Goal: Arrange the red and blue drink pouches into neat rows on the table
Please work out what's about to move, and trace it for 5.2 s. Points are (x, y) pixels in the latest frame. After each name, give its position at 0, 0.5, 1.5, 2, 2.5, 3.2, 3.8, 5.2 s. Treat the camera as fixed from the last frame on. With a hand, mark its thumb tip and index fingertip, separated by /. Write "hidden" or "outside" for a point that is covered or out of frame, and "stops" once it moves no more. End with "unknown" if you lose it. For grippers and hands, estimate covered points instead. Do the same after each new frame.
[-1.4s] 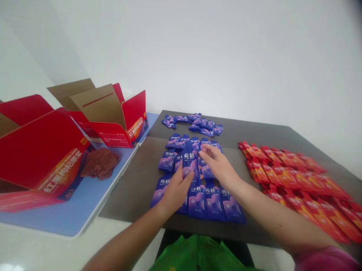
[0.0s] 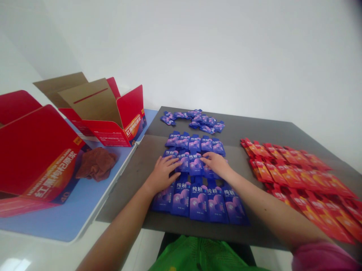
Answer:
blue drink pouch: (208, 129) (208, 129) (210, 124) (210, 181) (224, 186) (210, 164) stops
left hand: (178, 172)/(182, 164) (163, 159)/(167, 156) (165, 159)/(169, 157) (210, 186)/(211, 194) (215, 207)/(218, 218) (187, 194)/(191, 202) (179, 170)/(182, 170) (187, 165)/(191, 160)
right hand: (201, 158)/(202, 158) (220, 133)/(220, 132) (214, 127)/(213, 124) (226, 183)/(215, 172) (231, 164)/(229, 173) (211, 154)/(212, 159) (216, 161)/(214, 159) (207, 179)/(203, 168)

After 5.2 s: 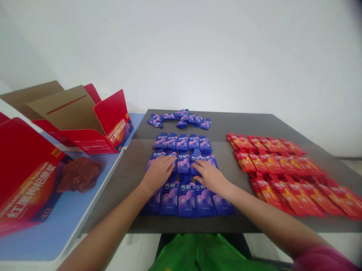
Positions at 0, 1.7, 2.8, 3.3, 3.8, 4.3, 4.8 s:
blue drink pouch: (206, 124) hidden (210, 164) stops
blue drink pouch: hidden hidden hidden hidden hidden (188, 122) (196, 159)
blue drink pouch: hidden hidden hidden hidden hidden (191, 119) (208, 152)
left hand: (174, 166)/(178, 160) (144, 156)/(147, 152) (150, 158)/(154, 156) (168, 129)/(168, 123) unknown

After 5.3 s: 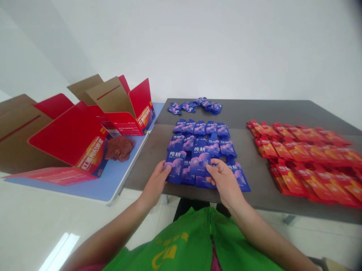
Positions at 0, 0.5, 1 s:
blue drink pouch: (199, 160) (189, 170) (189, 171)
left hand: (172, 166)/(174, 163) (168, 169)/(165, 163) (170, 169)/(167, 166)
right hand: (205, 165)/(207, 164) (194, 174)/(194, 171) (199, 175)/(201, 165)

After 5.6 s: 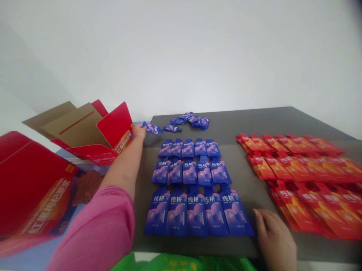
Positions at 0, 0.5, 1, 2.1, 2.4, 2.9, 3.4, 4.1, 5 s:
blue drink pouch: (153, 129) (184, 141) (187, 161) (232, 147) (238, 148) (227, 151) (224, 148) stops
blue drink pouch: (147, 127) (175, 130) (179, 146) (173, 170) (171, 175) (169, 186) (169, 186) (207, 176) (236, 173)
left hand: (147, 127)/(146, 128) (170, 130)/(168, 131) (175, 144)/(177, 150) (170, 165)/(170, 169) (167, 171)/(169, 175) (164, 179)/(165, 184) (165, 181)/(167, 184) (203, 169)/(200, 181) (194, 170)/(196, 177)
right hand: (254, 216)/(254, 214) (208, 148)/(210, 141) (183, 150)/(179, 150) (227, 138)/(228, 139) (232, 145)/(232, 145) (226, 148)/(224, 145) (227, 157)/(219, 150) (210, 176)/(207, 178) (240, 169)/(246, 174)

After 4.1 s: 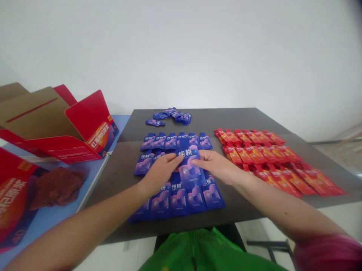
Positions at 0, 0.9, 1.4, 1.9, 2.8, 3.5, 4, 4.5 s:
blue drink pouch: (188, 163) (213, 161) stops
blue drink pouch: (155, 123) (155, 123) (158, 120) (181, 134) (256, 181) (228, 190) (225, 189) (225, 192)
left hand: (185, 156)/(182, 167) (177, 158)/(179, 165) (161, 116)/(157, 114) unknown
right hand: (191, 160)/(188, 164) (216, 158)/(221, 163) (219, 199)/(220, 193) (223, 197)/(223, 193) (258, 183)/(251, 185) (230, 184)/(230, 191) (229, 185)/(231, 187) (243, 196)/(241, 195)

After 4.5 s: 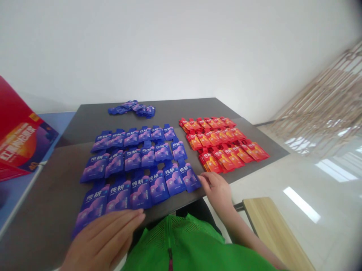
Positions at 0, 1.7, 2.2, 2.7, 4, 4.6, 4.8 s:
blue drink pouch: hidden hidden (106, 113) (117, 133) (94, 140) (103, 144) (104, 144)
blue drink pouch: hidden hidden (113, 109) (135, 122) (119, 134) (118, 142) (118, 141)

